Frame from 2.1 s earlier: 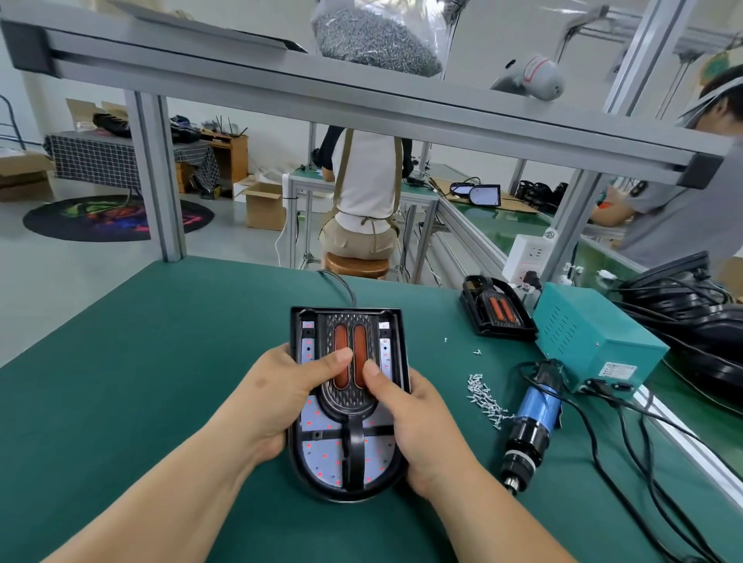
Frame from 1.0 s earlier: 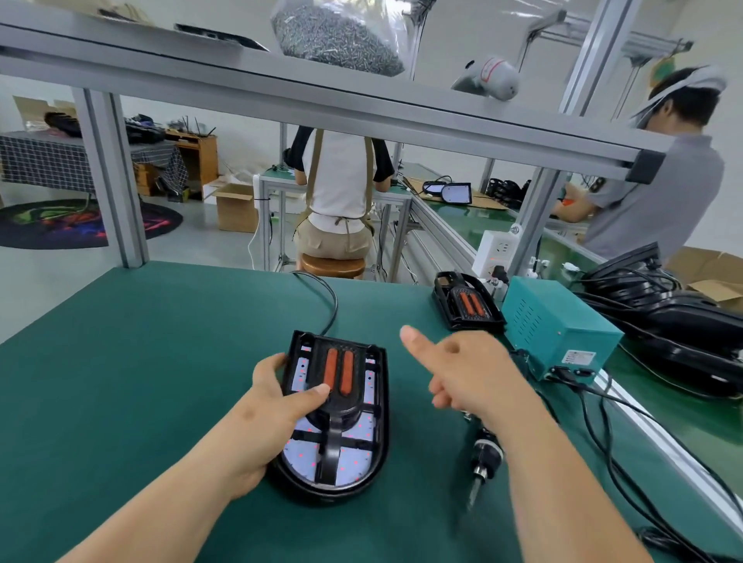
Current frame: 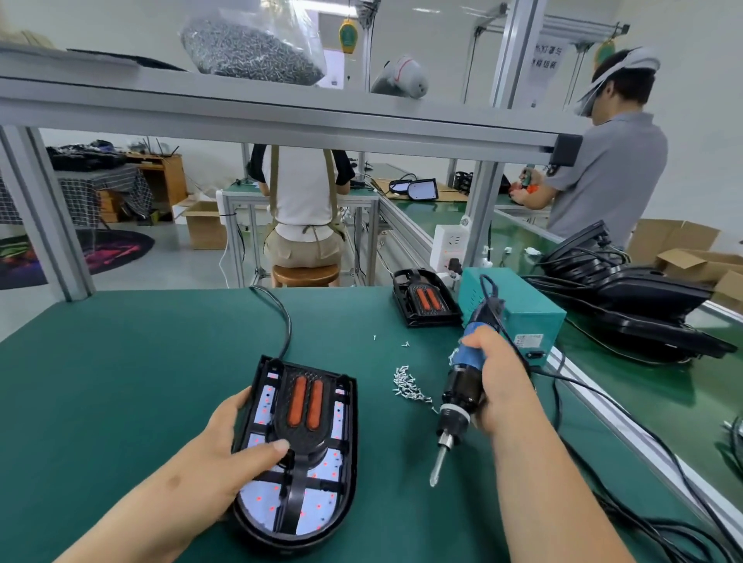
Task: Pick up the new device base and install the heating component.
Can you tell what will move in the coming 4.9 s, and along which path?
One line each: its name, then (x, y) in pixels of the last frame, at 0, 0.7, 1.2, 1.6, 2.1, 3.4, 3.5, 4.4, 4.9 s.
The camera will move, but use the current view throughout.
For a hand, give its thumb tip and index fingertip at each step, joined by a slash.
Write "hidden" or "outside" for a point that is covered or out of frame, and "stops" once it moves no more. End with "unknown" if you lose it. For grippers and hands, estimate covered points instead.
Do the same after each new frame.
black device base with orange heating strips: (297, 450) (303, 435) (303, 435) (303, 435) (303, 435) (303, 435) (303, 435) (303, 435) (305, 449)
blue and black electric screwdriver: (467, 371) (479, 368) (485, 364) (518, 358) (517, 359) (551, 366) (554, 365) (568, 360) (523, 353)
small silver screw: hidden hidden hidden hidden hidden (408, 376) (410, 376) (402, 365) (369, 385)
left hand: (288, 448)/(273, 386) (450, 333)/(451, 362) (413, 353)/(427, 367) (401, 373)/(406, 356) (400, 357)/(407, 360) (408, 366)/(413, 385) (408, 365)/(413, 385) (395, 331)/(398, 363) (299, 436)/(307, 435)
right hand: (456, 340)/(455, 349) (449, 322)/(436, 343) (458, 321)/(449, 341) (496, 312)/(472, 328) (502, 314)/(490, 329) (565, 328)/(538, 340) (565, 325)/(540, 340) (558, 322)/(546, 335) (516, 312)/(505, 314)

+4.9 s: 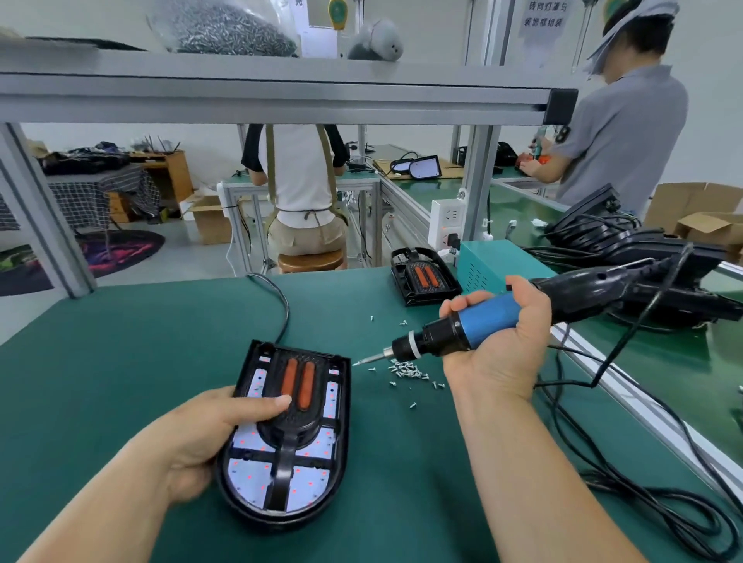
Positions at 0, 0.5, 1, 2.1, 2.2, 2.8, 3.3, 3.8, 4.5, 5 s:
black device base with orange heating strips: (289, 430) (288, 425) (294, 421) (301, 420) (304, 431) (302, 432) (302, 433) (303, 433) (294, 402) (294, 402)
blue and black electric screwdriver: (493, 318) (466, 320) (498, 311) (469, 311) (445, 319) (452, 315) (451, 315) (453, 316) (473, 343) (495, 344)
small silver screw: (356, 364) (341, 382) (363, 354) (351, 367) (346, 384) (348, 382) (348, 382) (349, 382) hidden hidden
left hand: (287, 417)/(299, 417) (290, 420)/(304, 402) (304, 418)/(318, 378) (314, 419)/(324, 390) (305, 422)/(321, 407) (302, 425)/(320, 413) (302, 424)/(318, 412) (301, 425)/(317, 412) (262, 340)/(227, 333) (410, 422)/(424, 365)
right hand: (503, 281)/(494, 285) (467, 284)/(468, 281) (509, 269)/(501, 265) (467, 274)/(470, 271) (444, 280)/(448, 283) (449, 277)/(457, 282) (448, 278)/(457, 283) (453, 278)/(462, 288) (488, 298)/(477, 322) (521, 302)/(500, 321)

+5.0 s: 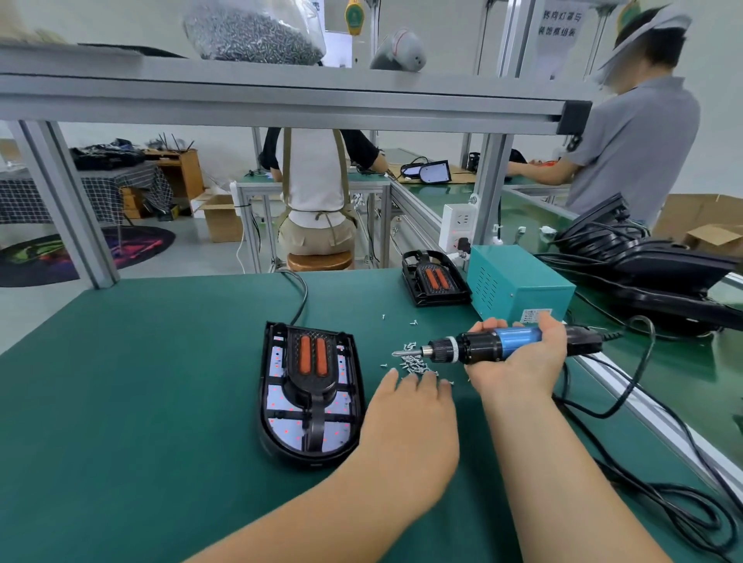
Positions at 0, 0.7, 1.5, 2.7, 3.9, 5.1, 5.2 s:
black device base with orange heating strips: (311, 390) (311, 390) (311, 390) (311, 390) (312, 392) (327, 377) (327, 377)
blue and black electric screwdriver: (505, 344) (502, 344) (475, 336) (480, 335) (460, 333) (453, 329) (453, 328)
small silver screw: hidden hidden (340, 344) (352, 360) (354, 404) (348, 413) (347, 413)
left hand: (422, 415)/(436, 361) (408, 399)/(425, 384) (327, 351)/(330, 338) (344, 355)/(341, 344) (333, 403)/(302, 358) (339, 388)/(309, 319) (339, 387)/(310, 320)
right hand: (532, 304)/(511, 322) (528, 306)/(510, 323) (497, 296)/(477, 311) (508, 294)/(486, 308) (466, 288)/(461, 304) (460, 287)/(452, 298) (458, 287)/(452, 299)

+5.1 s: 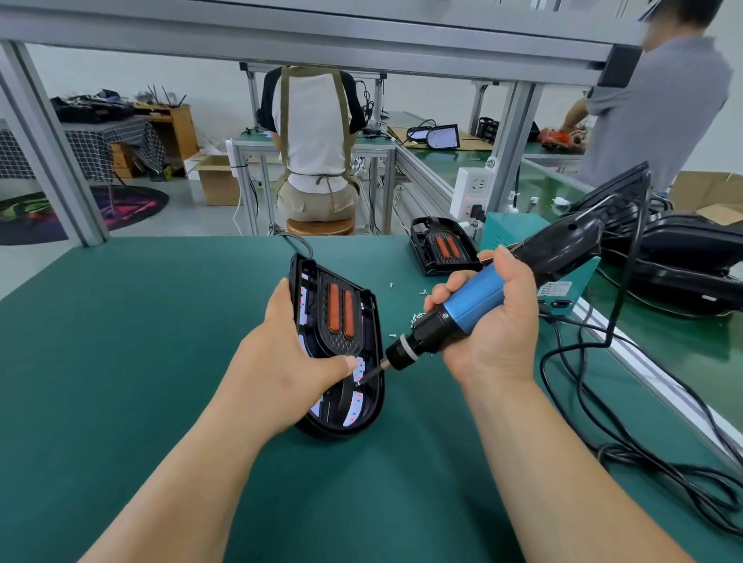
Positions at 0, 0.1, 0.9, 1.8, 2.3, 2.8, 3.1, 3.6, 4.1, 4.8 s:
black device base with orange heating strips: (337, 346) (336, 346) (340, 345) (340, 345) (341, 345) (346, 342) (342, 344) (332, 353) (347, 360) (343, 359)
blue and black electric screwdriver: (477, 298) (477, 298) (479, 298) (479, 299) (478, 299) (474, 293) (467, 292) (468, 296) (541, 317) (550, 322)
left hand: (348, 358)/(316, 283) (348, 357)/(317, 285) (348, 358)/(305, 270) (351, 359)/(306, 272) (351, 360)/(302, 272) (360, 358)/(307, 264) (356, 359)/(309, 270) (349, 371)/(327, 319) (352, 332)/(309, 276) (409, 342)/(405, 342)
right hand: (488, 253)/(477, 265) (486, 252)/(477, 265) (487, 249)/(478, 265) (487, 248)/(482, 269) (486, 250)/(481, 271) (480, 243)/(475, 260) (468, 240)/(466, 269) (472, 245)/(468, 260) (579, 273)/(548, 292) (590, 284)/(556, 299)

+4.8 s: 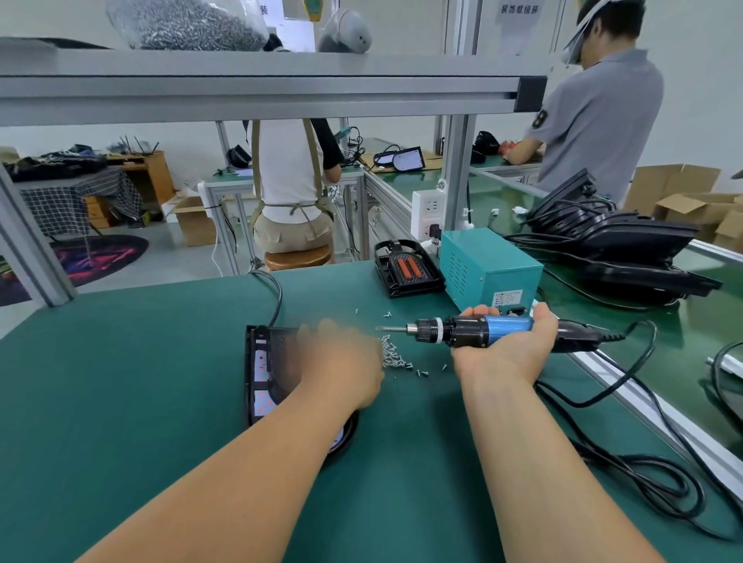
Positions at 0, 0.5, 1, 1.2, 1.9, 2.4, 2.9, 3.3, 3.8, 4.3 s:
blue and black electric screwdriver: (499, 332) (492, 330) (476, 325) (477, 325) (479, 315) (471, 317) (408, 325) (411, 324) (409, 319) (408, 319)
small silver screw: hidden hidden (349, 342) (349, 342) (350, 350) (336, 356) (278, 410) (274, 413) stops
left hand: (374, 366)/(371, 366) (346, 328)/(345, 333) (340, 339)/(347, 327) (340, 341)/(347, 324) (341, 347)/(349, 336) (273, 301)/(276, 288) (290, 382)/(298, 372) (283, 350)/(299, 354) (253, 339)/(291, 336) (254, 342)/(292, 337)
right hand: (529, 293)/(502, 310) (523, 292)/(495, 308) (501, 285)/(479, 302) (503, 285)/(480, 304) (507, 272)/(485, 288) (499, 273)/(477, 289) (423, 280)/(405, 297) (424, 280)/(406, 291) (419, 274)/(405, 279) (416, 278)/(404, 285)

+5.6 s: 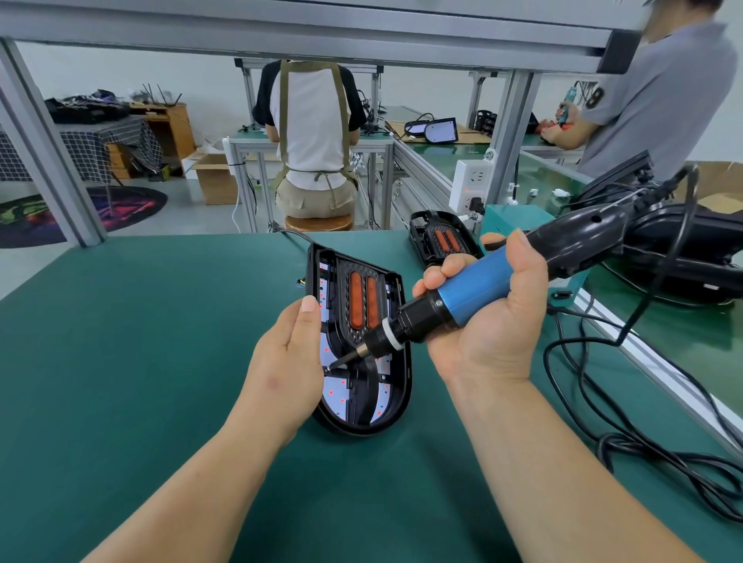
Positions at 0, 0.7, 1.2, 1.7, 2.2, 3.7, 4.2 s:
black device base with orange heating strips: (359, 339) (358, 340) (355, 348) (356, 347) (355, 348) (348, 362) (343, 367)
blue and black electric screwdriver: (479, 287) (478, 288) (465, 298) (467, 298) (466, 298) (533, 301) (558, 311)
left hand: (307, 298)/(335, 298) (302, 297)/(327, 298) (302, 304)/(326, 315) (302, 302)/(334, 321) (299, 304)/(327, 321) (327, 379)/(340, 350) (318, 355)/(283, 307)
right hand: (496, 238)/(478, 246) (496, 240)/(477, 250) (482, 245)/(468, 268) (484, 246)/(468, 269) (483, 246)/(467, 269) (570, 263)/(537, 282) (597, 278)/(562, 288)

